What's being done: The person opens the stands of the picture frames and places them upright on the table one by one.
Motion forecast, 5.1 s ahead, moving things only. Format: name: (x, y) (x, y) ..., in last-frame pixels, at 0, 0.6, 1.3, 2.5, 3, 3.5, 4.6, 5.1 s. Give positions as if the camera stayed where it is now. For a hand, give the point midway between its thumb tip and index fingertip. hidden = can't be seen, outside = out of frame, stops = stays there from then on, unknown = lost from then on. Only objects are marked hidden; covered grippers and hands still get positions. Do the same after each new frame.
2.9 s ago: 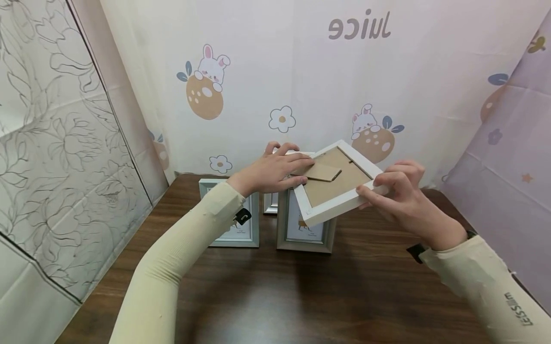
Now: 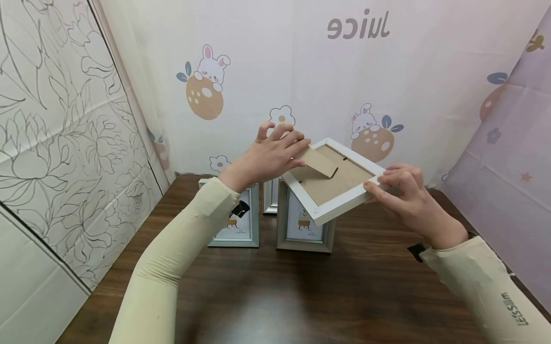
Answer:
white picture frame: (333, 179) (340, 169) (352, 165) (373, 173) (380, 187) (383, 208) (374, 234) (373, 236)
left hand: (316, 153) (317, 146) (328, 162) (356, 166) (360, 168) (363, 179) (360, 199) (359, 201)
right hand: (380, 193) (385, 182) (391, 166) (407, 169) (411, 169) (412, 180) (402, 205) (400, 205)

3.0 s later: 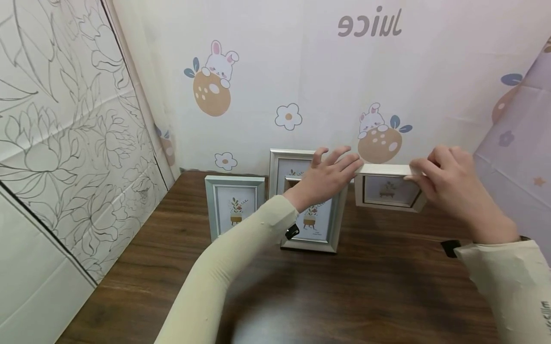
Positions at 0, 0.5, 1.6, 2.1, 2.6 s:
white picture frame: (390, 188) (392, 209) (381, 236) stops
left hand: (369, 168) (372, 179) (368, 199) stops
right hand: (423, 171) (423, 182) (412, 206) stops

